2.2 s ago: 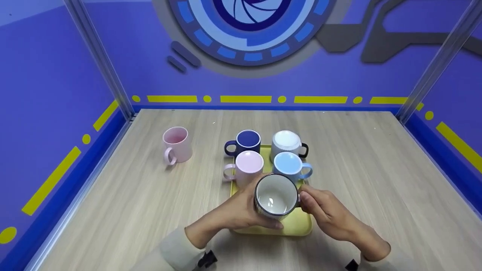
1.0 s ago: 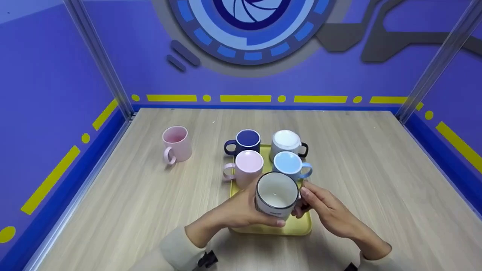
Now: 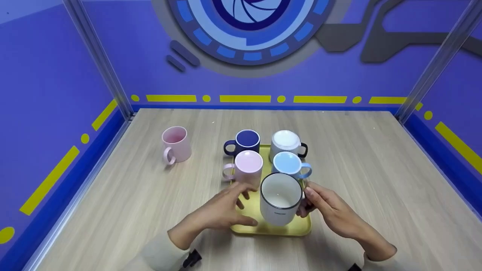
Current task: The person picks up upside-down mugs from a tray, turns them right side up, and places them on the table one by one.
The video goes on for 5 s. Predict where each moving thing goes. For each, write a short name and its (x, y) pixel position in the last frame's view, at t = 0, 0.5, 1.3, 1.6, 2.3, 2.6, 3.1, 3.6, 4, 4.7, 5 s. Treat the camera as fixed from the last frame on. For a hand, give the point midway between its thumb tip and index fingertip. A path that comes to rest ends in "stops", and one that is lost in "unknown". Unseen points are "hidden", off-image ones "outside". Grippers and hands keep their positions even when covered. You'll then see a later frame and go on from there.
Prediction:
white mug with black rim and handle: (280, 199) (282, 199) (285, 195) (291, 191) (327, 170) (341, 160) (346, 152) (342, 148) (338, 147) stops
left hand: (259, 209) (240, 210) (235, 214) stops
right hand: (305, 199) (308, 199) (312, 197) (320, 193) (354, 174) (370, 168) (369, 162) (358, 161) (350, 160) (342, 157) (342, 156)

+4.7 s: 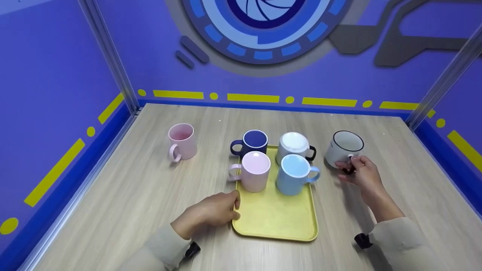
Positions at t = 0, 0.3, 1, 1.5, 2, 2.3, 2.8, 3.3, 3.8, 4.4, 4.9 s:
left hand: (240, 215) (241, 215) (241, 215) (240, 214) (240, 215) (241, 214) (241, 215) (241, 210) (237, 188) (233, 173) (236, 171)
right hand: (352, 163) (352, 162) (348, 159) (346, 160) (348, 160) (350, 162) (355, 165) (351, 168) (339, 173) (325, 181) (301, 191)

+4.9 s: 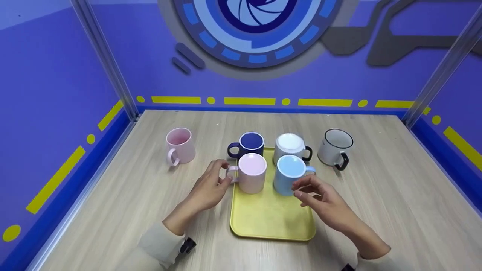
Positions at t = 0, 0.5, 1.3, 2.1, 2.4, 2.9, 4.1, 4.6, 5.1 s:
pink mug: (252, 173) (252, 173) (252, 176) (253, 176) (253, 175) (253, 174) (272, 191) (275, 195) (276, 194)
left hand: (233, 173) (236, 171) (239, 183) (243, 184) (242, 182) (240, 180) (254, 193) stops
right hand: (296, 191) (276, 195) (265, 194) (267, 195) (267, 195) (270, 192) (277, 196) stops

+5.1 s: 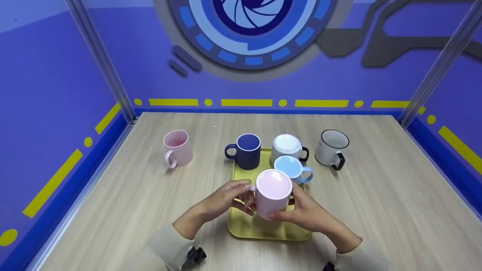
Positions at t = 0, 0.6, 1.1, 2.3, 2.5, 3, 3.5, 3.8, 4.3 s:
left hand: (254, 195) (255, 192) (255, 186) (250, 203) (252, 202) (253, 196) (256, 198) (258, 200) (256, 208)
right hand: (274, 198) (272, 197) (273, 197) (276, 195) (276, 194) (275, 195) (276, 194) (277, 192) (283, 182)

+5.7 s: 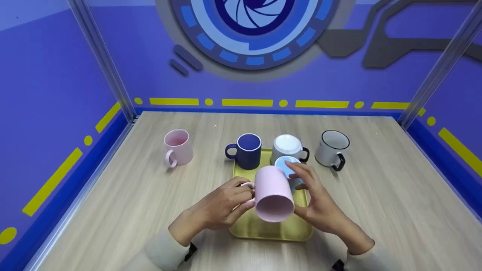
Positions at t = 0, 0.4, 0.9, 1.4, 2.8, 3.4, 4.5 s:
right hand: (288, 187) (278, 198) (275, 199) (276, 205) (279, 206) (290, 206) (306, 225)

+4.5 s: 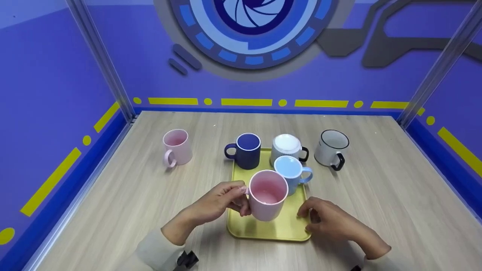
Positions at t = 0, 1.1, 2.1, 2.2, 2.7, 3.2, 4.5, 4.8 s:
pink mug: (267, 195) (237, 164) (208, 154) (207, 153) (203, 150) stops
left hand: (249, 199) (225, 177) (203, 168) (203, 167) (202, 162) (201, 160) (197, 159) (203, 160)

